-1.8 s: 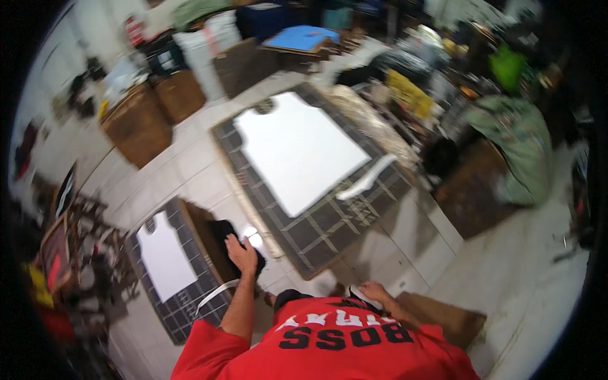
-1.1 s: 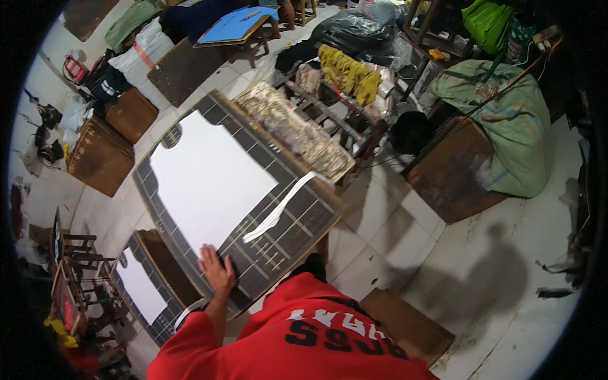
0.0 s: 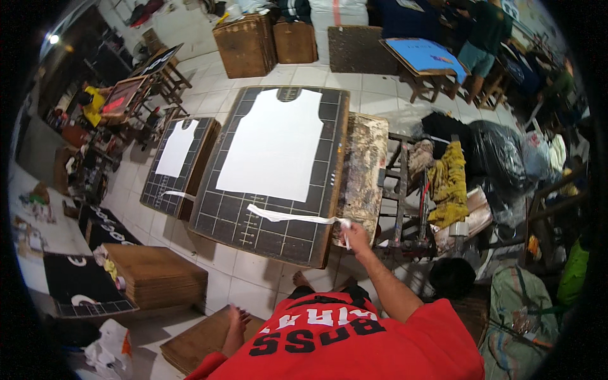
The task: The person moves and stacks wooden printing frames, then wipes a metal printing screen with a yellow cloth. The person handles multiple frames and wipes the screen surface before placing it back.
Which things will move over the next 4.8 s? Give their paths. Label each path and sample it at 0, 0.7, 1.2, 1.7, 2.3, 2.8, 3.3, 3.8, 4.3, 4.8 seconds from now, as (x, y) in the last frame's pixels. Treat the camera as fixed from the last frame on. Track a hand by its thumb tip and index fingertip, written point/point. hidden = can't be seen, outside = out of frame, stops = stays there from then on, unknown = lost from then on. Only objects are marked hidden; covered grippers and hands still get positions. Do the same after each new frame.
gridded board with white shirt panel: (273, 171) (274, 165) (272, 166) (256, 185) (256, 182) (254, 181) (252, 184) (255, 184) (253, 185) (205, 178)
left hand: (230, 302)/(240, 307) (265, 251)/(288, 254) (249, 244)/(270, 244) (205, 253)/(221, 253) (204, 261)/(220, 258) (203, 267)/(214, 270) (193, 255)/(207, 260) (197, 254)/(210, 260) (189, 252)/(206, 257) (151, 238)/(165, 244)
right hand: (344, 228)/(345, 230) (333, 255)/(335, 261) (324, 255)/(324, 259) (283, 267)/(284, 268) (273, 183)/(274, 168) (271, 110)/(270, 98) (307, 106)/(316, 113) (299, 96)/(301, 112) (306, 99)/(308, 114) (242, 89)/(247, 103)

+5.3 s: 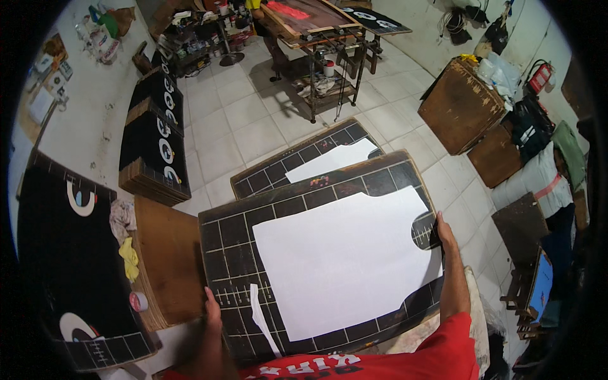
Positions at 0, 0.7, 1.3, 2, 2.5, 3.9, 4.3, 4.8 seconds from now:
gridded board with white shirt panel: (325, 264) (319, 183) (305, 196) (316, 198) (322, 192) hidden hidden hidden
left hand: (206, 287)/(214, 289) (234, 249)/(239, 258) (252, 256)/(261, 266) (255, 268)/(272, 272) (252, 265)/(266, 267) (398, 324)/(397, 310) outside/(414, 369) outside
right hand: (440, 212)/(433, 225) (389, 149)/(393, 159) (397, 193)/(409, 191) (392, 222)/(386, 226) (390, 219)/(382, 224) (227, 365)/(225, 351) (153, 359)/(156, 357) (166, 361)/(167, 355)

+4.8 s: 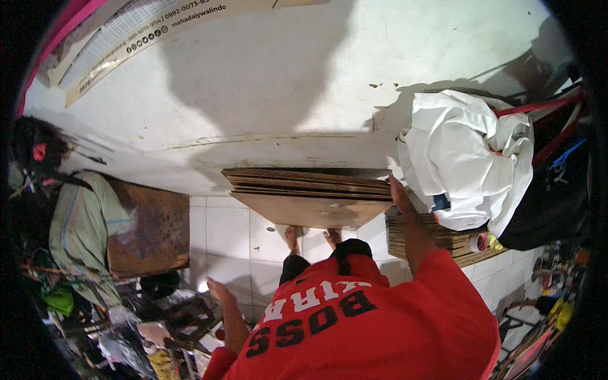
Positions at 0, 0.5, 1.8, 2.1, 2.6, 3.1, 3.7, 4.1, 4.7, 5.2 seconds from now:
bundle of wooden gridded boards: (312, 195) (307, 231) (327, 256) (360, 280) (393, 279) (428, 290) (430, 271) (445, 256) (495, 262) (489, 267)
left hand: (207, 277)/(207, 278) (204, 209)/(220, 218) (263, 247)/(262, 245) (308, 273)/(308, 268) (358, 278)/(348, 276) (396, 304)/(389, 304) (398, 276)/(398, 277) (412, 254)/(415, 257) (431, 252)/(431, 251) (411, 276)/(397, 279)
right hand: (385, 179)/(385, 176) (394, 224)/(387, 230) (373, 276)/(368, 282) (398, 300)/(396, 301) (429, 287)/(427, 286) (458, 276)/(457, 276) (509, 241)/(521, 230) (517, 227)/(517, 218) (518, 236)/(509, 235) (515, 235)/(509, 231)

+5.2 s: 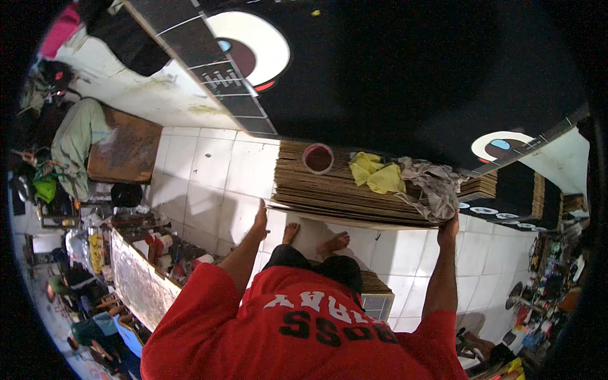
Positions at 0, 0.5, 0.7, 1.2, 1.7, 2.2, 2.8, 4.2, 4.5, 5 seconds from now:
bundle of wooden gridded boards: (353, 217) (296, 232) (296, 232) hidden hidden hidden hidden hidden hidden hidden
left hand: (260, 199)/(264, 208) (235, 228)/(235, 226) (218, 250)/(220, 243) (272, 310)/(273, 309) (268, 327)/(267, 322) (251, 378)/(250, 376) (276, 376)/(275, 375) outside outside outside
right hand: (458, 209)/(450, 203) (367, 218)/(369, 219) (296, 218)/(300, 219) (222, 182)/(228, 180) (151, 283)/(144, 278) (149, 281)/(152, 276) outside outside stops

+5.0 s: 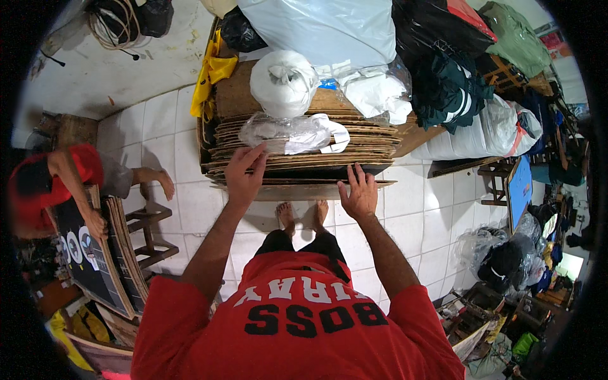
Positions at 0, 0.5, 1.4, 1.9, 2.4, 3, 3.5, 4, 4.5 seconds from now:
clear plastic wrap: (277, 133) (235, 107) (236, 54) stops
gray framed printing screen: hidden hidden (56, 140) (71, 157) (95, 193) (184, 281) (228, 312) (227, 300) (224, 284)
dark brown wooden board: (302, 190) (301, 190) (293, 188) (289, 185) (292, 191) (294, 189) (293, 212) (296, 209) (298, 231)
left hand: (265, 161)/(257, 140) (221, 122)/(216, 120) (203, 194)/(183, 188) (67, 171)/(57, 135) (98, 227)/(75, 209) (159, 340)/(119, 328) (211, 329)/(202, 333) (213, 315)/(208, 327) (211, 297)/(201, 310)
right hand: (343, 184)/(353, 168) (347, 180)/(354, 167) (351, 171)/(354, 164) (350, 173)/(354, 167) (350, 180)/(353, 166) (350, 176)/(355, 173) (344, 184)/(345, 163) (344, 192)/(352, 162) (332, 215)/(331, 206)

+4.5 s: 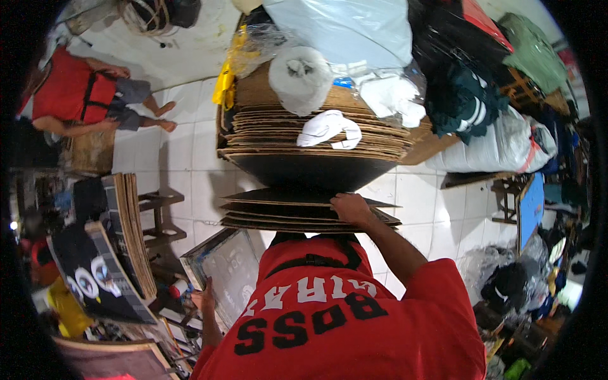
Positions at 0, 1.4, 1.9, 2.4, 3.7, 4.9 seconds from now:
gray framed printing screen: (226, 271) (311, 208) (439, 301) outside (446, 368) (446, 368)
dark brown wooden board: (306, 226) (400, 345) (353, 359) (379, 366) (403, 366) (408, 348)
light brown wooden board: (306, 201) (397, 348) (351, 361) (377, 368) (398, 368) (352, 360)
left hand: (211, 280)/(199, 292) (330, 226)/(313, 210) (436, 305)/(443, 290) (503, 365)/(504, 360) (409, 366)/(404, 360) (419, 345)/(414, 343)
right hand: (339, 210)/(338, 201) (385, 369)/(384, 371) (326, 373)/(321, 373) (358, 375)/(355, 374) (398, 364)/(391, 360) (341, 369)/(338, 366)

